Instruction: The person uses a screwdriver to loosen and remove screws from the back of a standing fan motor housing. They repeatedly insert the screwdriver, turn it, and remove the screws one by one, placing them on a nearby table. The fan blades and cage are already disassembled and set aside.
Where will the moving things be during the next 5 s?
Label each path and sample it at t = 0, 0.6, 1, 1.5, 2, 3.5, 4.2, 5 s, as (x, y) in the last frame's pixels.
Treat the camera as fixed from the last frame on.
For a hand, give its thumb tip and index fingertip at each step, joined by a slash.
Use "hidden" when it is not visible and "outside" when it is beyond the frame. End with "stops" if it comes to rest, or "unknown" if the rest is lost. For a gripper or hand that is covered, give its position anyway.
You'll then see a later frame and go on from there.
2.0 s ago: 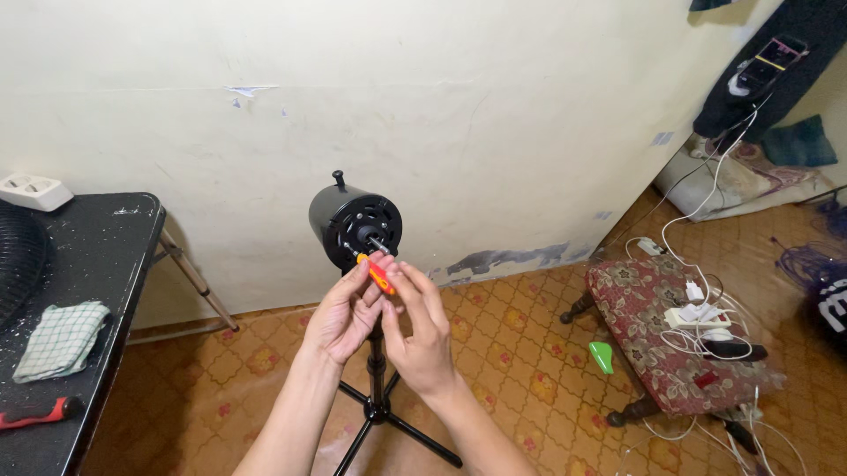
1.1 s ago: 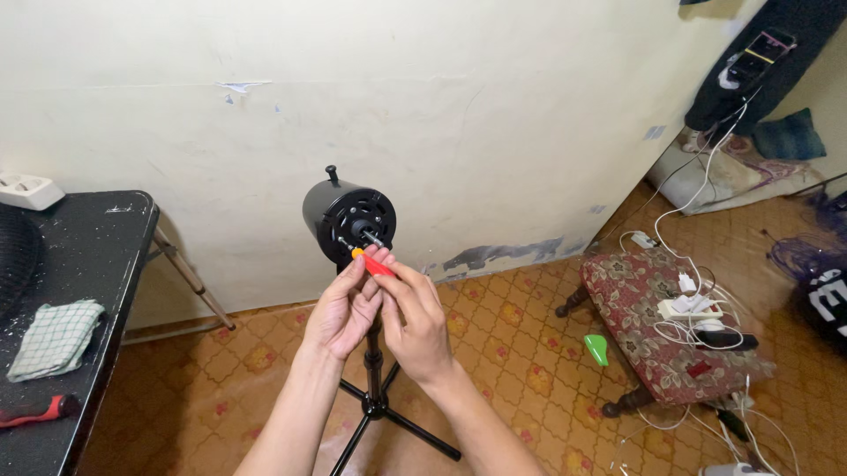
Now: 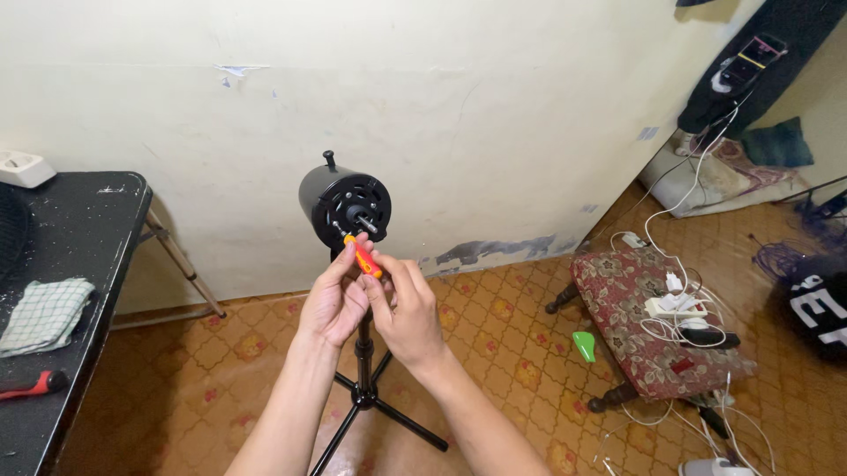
red and yellow screwdriver: (363, 255) (367, 254) (366, 249) (364, 254) (362, 250) (358, 251) (378, 280) (407, 281)
small silver screw: (335, 223) (335, 223) (335, 223) (335, 223) (335, 223) (333, 226) (349, 234) hidden
left hand: (344, 247)/(361, 238) (353, 247)/(364, 239) (346, 245)/(362, 239) (349, 249)/(365, 239) (333, 245)/(345, 236) (329, 233)/(339, 231) (342, 241)/(352, 241) (349, 265)/(360, 266)

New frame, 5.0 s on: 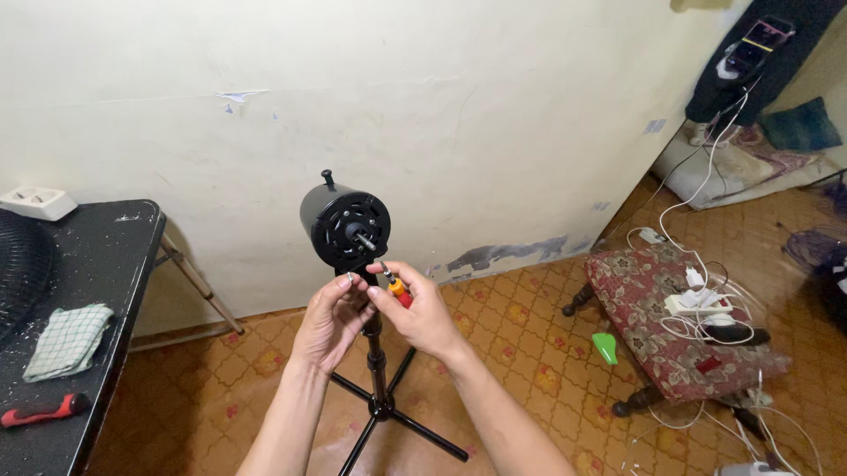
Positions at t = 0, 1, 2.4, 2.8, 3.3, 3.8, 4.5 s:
red and yellow screwdriver: (400, 291) (363, 288) outside (110, 420) (178, 397) (246, 372) (276, 356)
left hand: (343, 278)/(354, 279) (281, 293)/(330, 283) outside outside outside outside outside
right hand: (375, 293)/(372, 275) (337, 292)/(337, 281) outside (93, 437)/(88, 424) (162, 413)/(160, 403) (229, 384)/(226, 373) (268, 371)/(251, 353)

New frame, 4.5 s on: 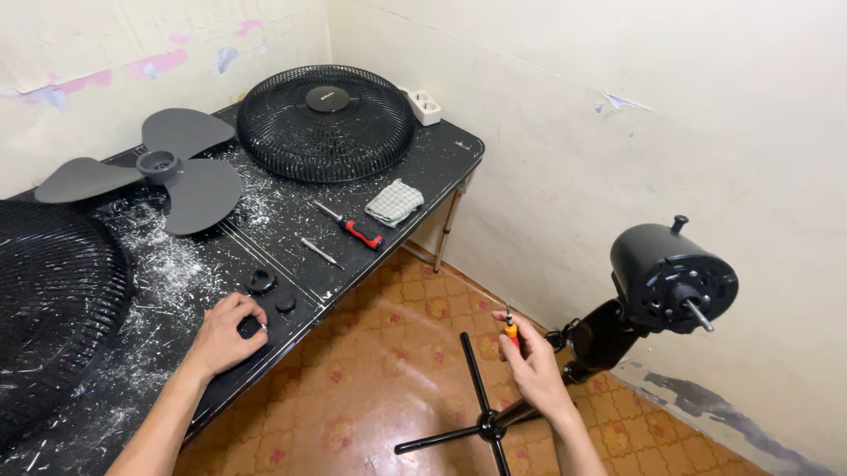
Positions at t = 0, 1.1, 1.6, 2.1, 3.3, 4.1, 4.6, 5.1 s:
red and yellow screwdriver: (511, 335) (444, 314) (498, 315) (643, 375) (663, 369) (659, 362) (673, 361) (685, 358)
left hand: (261, 334)/(259, 322) (259, 338)/(260, 326) (251, 293)/(253, 287) (456, 277)/(459, 283) (646, 339)/(678, 256) (640, 334)/(676, 256) (642, 333)/(674, 255) (628, 331)/(622, 334)
right hand: (499, 339)/(495, 315) (439, 324)/(438, 301) (493, 326)/(492, 298) (640, 381)/(646, 361) (670, 368)/(656, 365) (669, 362)/(654, 361) (673, 362)/(673, 358) (678, 372)/(700, 359)

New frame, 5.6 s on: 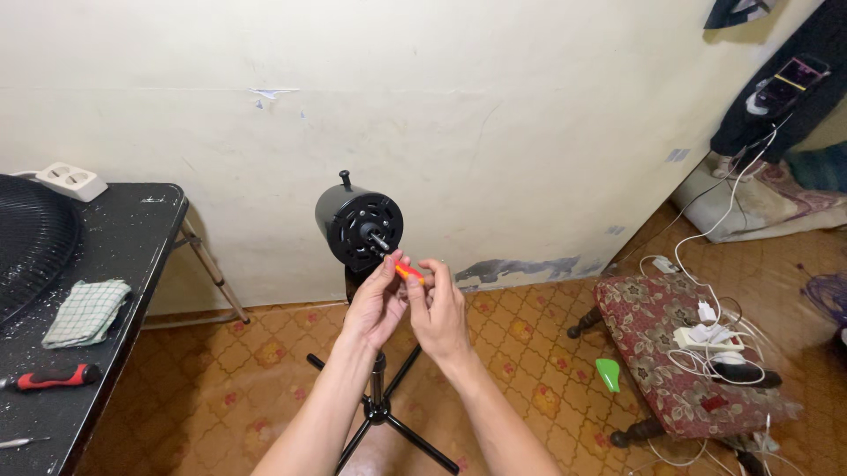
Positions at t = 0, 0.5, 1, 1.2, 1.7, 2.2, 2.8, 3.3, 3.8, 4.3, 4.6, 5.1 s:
left hand: (383, 257)/(401, 251) (390, 259)/(403, 255) (391, 259)/(401, 254) (394, 262)/(402, 249) (387, 260)/(397, 255) (370, 257)/(389, 245) (373, 250)/(387, 238) (369, 249)/(383, 238) (368, 250)/(386, 238) (367, 247)/(385, 240) stops

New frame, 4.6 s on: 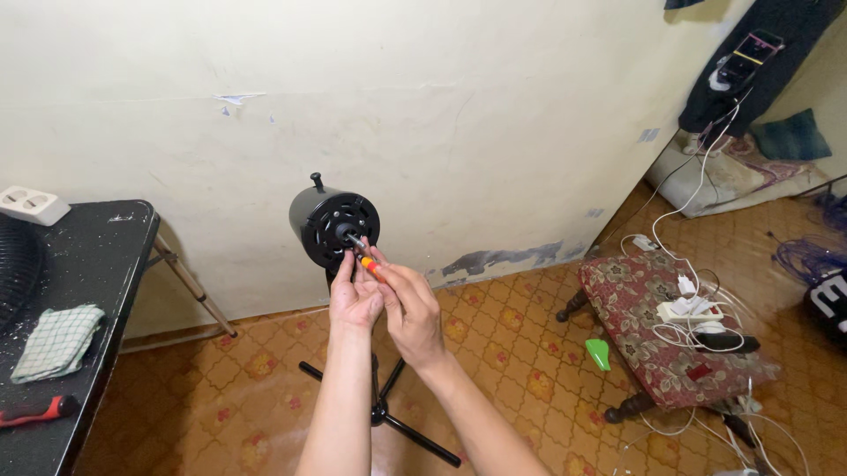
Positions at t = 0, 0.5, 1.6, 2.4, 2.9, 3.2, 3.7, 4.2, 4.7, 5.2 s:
red and yellow screwdriver: (373, 268) (373, 265) (375, 268) (395, 294) (426, 286) (420, 278) (409, 287) (391, 304) (422, 323) (399, 350)
small silver screw: hidden hidden hidden (361, 259) (413, 259) (392, 259) (384, 283) (362, 310) (354, 321) (308, 332)
left hand: (346, 248)/(359, 239) (345, 247)/(361, 237) (345, 250)/(359, 238) (356, 260)/(367, 259) (378, 265)/(390, 265) (388, 269)/(402, 271) (356, 265)/(395, 261) (314, 269)/(377, 242) (306, 282)/(375, 254) (241, 293)/(328, 256)
right hand: (383, 283)/(380, 266) (383, 289)/(379, 270) (387, 294)/(379, 279) (396, 305)/(397, 281) (407, 290)/(415, 275) (402, 277)/(400, 257) (392, 295)/(391, 275) (374, 312)/(369, 291) (414, 296)/(398, 299) (389, 317)/(354, 308)

